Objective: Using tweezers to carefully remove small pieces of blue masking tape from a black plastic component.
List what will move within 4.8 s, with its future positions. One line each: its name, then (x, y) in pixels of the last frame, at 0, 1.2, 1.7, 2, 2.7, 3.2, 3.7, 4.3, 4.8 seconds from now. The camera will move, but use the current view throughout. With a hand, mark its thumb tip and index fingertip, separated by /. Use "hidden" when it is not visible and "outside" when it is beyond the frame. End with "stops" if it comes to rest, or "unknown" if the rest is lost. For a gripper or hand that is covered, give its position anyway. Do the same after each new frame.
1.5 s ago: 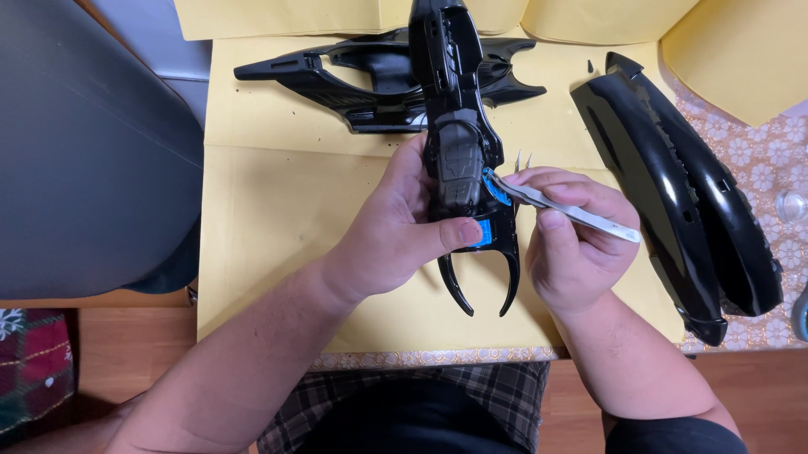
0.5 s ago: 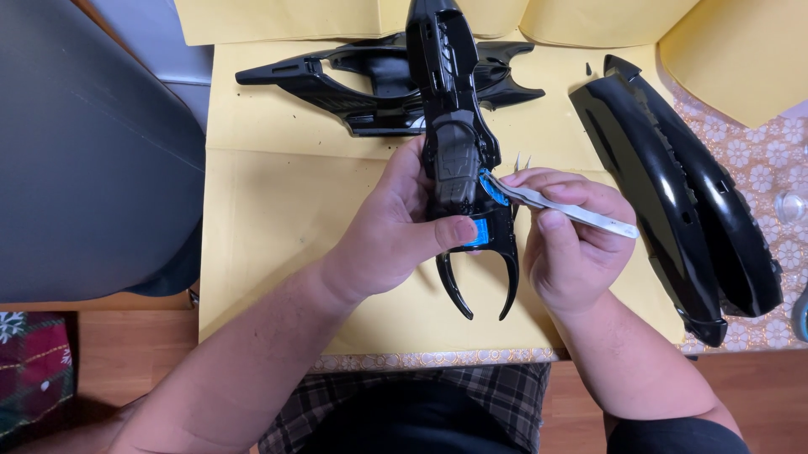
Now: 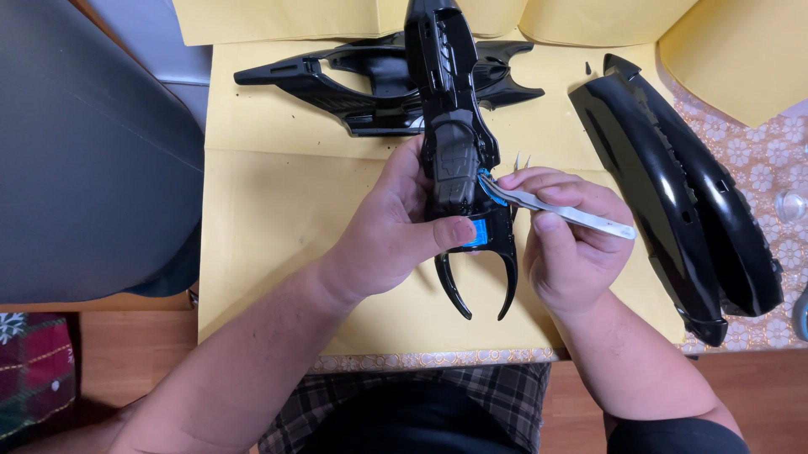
black plastic model body with canopy and blue tape: (453, 154) (460, 138) (500, 161) (507, 171) (506, 171) (498, 160) (504, 176) (498, 172) (479, 148)
silver curved-tip tweezers: (561, 211) (612, 211) (558, 243) (554, 241) (550, 231) (563, 235) (557, 244) (554, 241) (579, 221)
left hand: (470, 228)/(461, 149) (479, 248)/(447, 136) (498, 268)/(485, 169) (499, 274)/(494, 175) (496, 274)/(492, 174) (494, 270)/(486, 170) (497, 274)/(492, 176) (497, 274)/(489, 173) (482, 255)/(466, 146)
right hand: (542, 216)/(545, 197) (583, 189)/(561, 192) (521, 218)/(517, 217) (524, 225)/(521, 232) (518, 221)/(518, 227) (520, 214)/(519, 222) (521, 224)/(520, 234) (531, 225)/(528, 234) (542, 196)/(546, 210)

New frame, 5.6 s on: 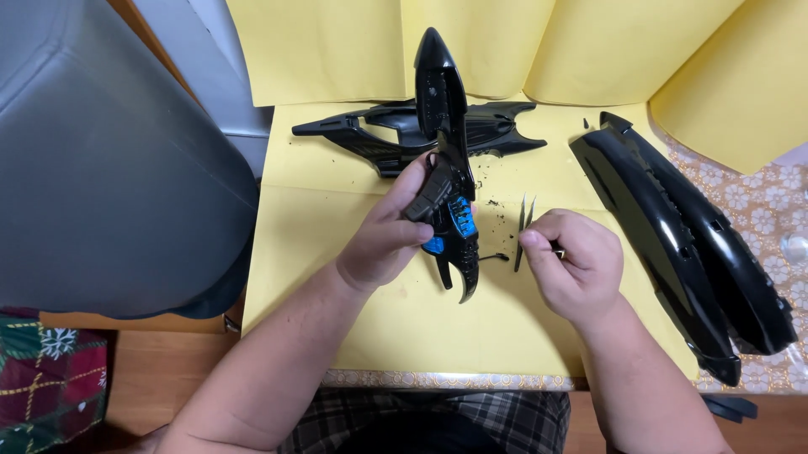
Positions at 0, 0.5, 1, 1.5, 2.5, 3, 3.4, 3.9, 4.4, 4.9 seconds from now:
black plastic model body with canopy and blue tape: (448, 170) (451, 175) (449, 177) (455, 167) (467, 177) (470, 180) (470, 181) (471, 182) (472, 182) (478, 188)
silver curved-tip tweezers: (555, 248) (551, 248) (555, 245) (581, 240) (556, 219) (555, 215) (551, 211) (551, 211) (554, 214) (560, 222)
left hand: (440, 242)/(454, 155) (433, 230)/(454, 153) (432, 228)/(454, 155) (463, 244)/(450, 148) (472, 258)/(457, 164) (472, 262)/(458, 171) stops
right hand: (530, 227)/(521, 240) (524, 227)/(524, 244) (521, 219)/(517, 220) (645, 191)/(570, 207) (563, 216)/(553, 211) (563, 210)/(547, 208) (565, 207)/(548, 206) (562, 207)/(545, 208) (566, 210)/(550, 206) (566, 220)/(551, 218)

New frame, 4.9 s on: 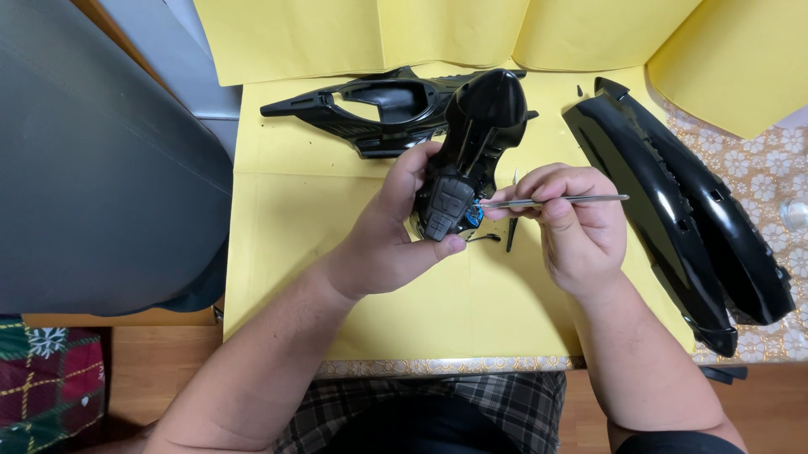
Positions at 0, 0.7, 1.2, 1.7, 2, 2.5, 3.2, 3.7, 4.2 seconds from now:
right hand: (560, 198)/(544, 196) (547, 218)/(535, 211) (552, 209)/(540, 207) (556, 209)/(544, 206) (557, 212)/(544, 199) (551, 211)/(539, 202) (554, 214)/(540, 207) (556, 209)/(544, 205) (559, 203)/(544, 194)

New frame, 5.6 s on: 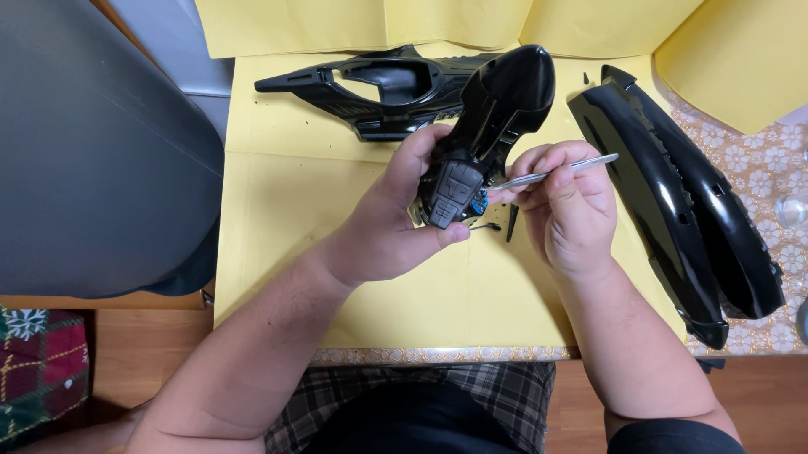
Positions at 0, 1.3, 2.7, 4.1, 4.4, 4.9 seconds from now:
black plastic model body with canopy and blue tape: (472, 150) (475, 148) (458, 126) (481, 146) stops
silver curved-tip tweezers: (550, 173) (549, 172) (514, 211) (571, 175) stops
left hand: (467, 231)/(446, 133) (468, 230)/(447, 130) (468, 226)/(449, 126) (475, 244)/(466, 143) stops
right hand: (558, 168)/(542, 169) (558, 169)/(538, 169) (476, 206)/(482, 174) (607, 174)/(574, 164) stops

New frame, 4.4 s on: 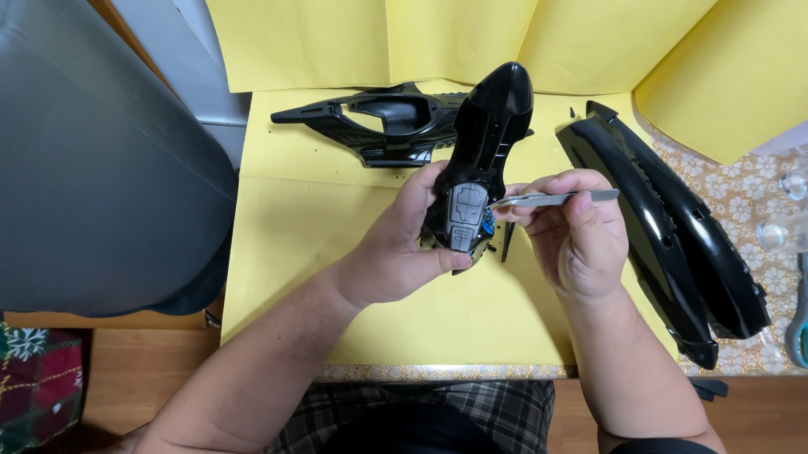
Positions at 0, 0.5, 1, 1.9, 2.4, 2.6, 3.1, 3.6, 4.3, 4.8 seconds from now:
silver curved-tip tweezers: (553, 199) (555, 200) (556, 201) (557, 201) (557, 200) (556, 201) (556, 201) (561, 205) (590, 266) (580, 237)
right hand: (585, 197)/(557, 188) (587, 198)/(558, 189) (590, 199)/(560, 190) (587, 200)/(559, 192) (591, 199)/(562, 190) (590, 198)/(562, 191) (589, 198)/(561, 188) (595, 200)/(564, 194) (604, 271)/(535, 257) (590, 248)/(594, 228)

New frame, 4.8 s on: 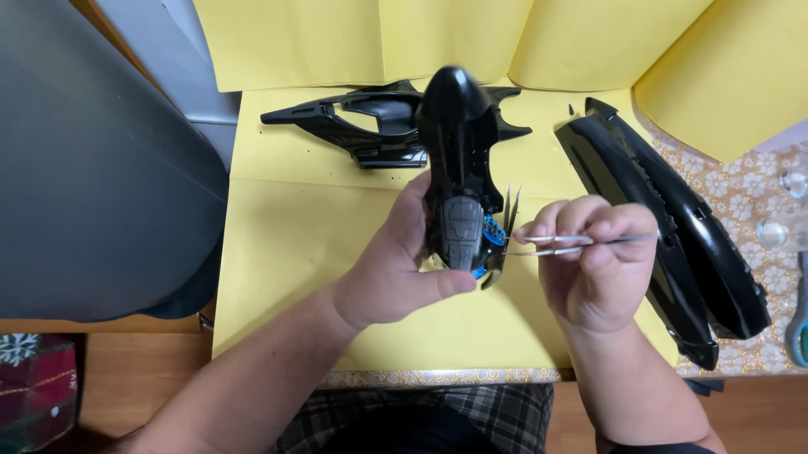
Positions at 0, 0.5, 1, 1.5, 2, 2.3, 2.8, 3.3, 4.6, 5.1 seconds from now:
black plastic model body with canopy and blue tape: (461, 183) (451, 205) (451, 202) (450, 200) (449, 200) (450, 199) (451, 198) (453, 192) (451, 194) (419, 195)
silver curved-tip tweezers: (581, 243) (556, 247) (552, 244) (551, 242) (551, 241) (551, 239) (551, 236) (547, 226) (631, 234) (491, 249)
left hand: (473, 282)/(447, 171) (475, 290)/(464, 204) (474, 291)/(463, 203) (473, 290)/(460, 200) (472, 288)/(461, 201) (473, 288)/(460, 201) (472, 286)/(459, 204) (477, 283)/(460, 192) (443, 266)/(451, 184) (426, 210)/(422, 159)
right hand: (591, 255)/(595, 234) (560, 264)/(567, 243) (550, 259)/(561, 238) (551, 254)/(561, 237) (549, 255)/(558, 237) (551, 254)/(559, 234) (551, 251)/(559, 233) (557, 240)/(563, 220) (670, 227)/(633, 229) (477, 248)/(486, 232)

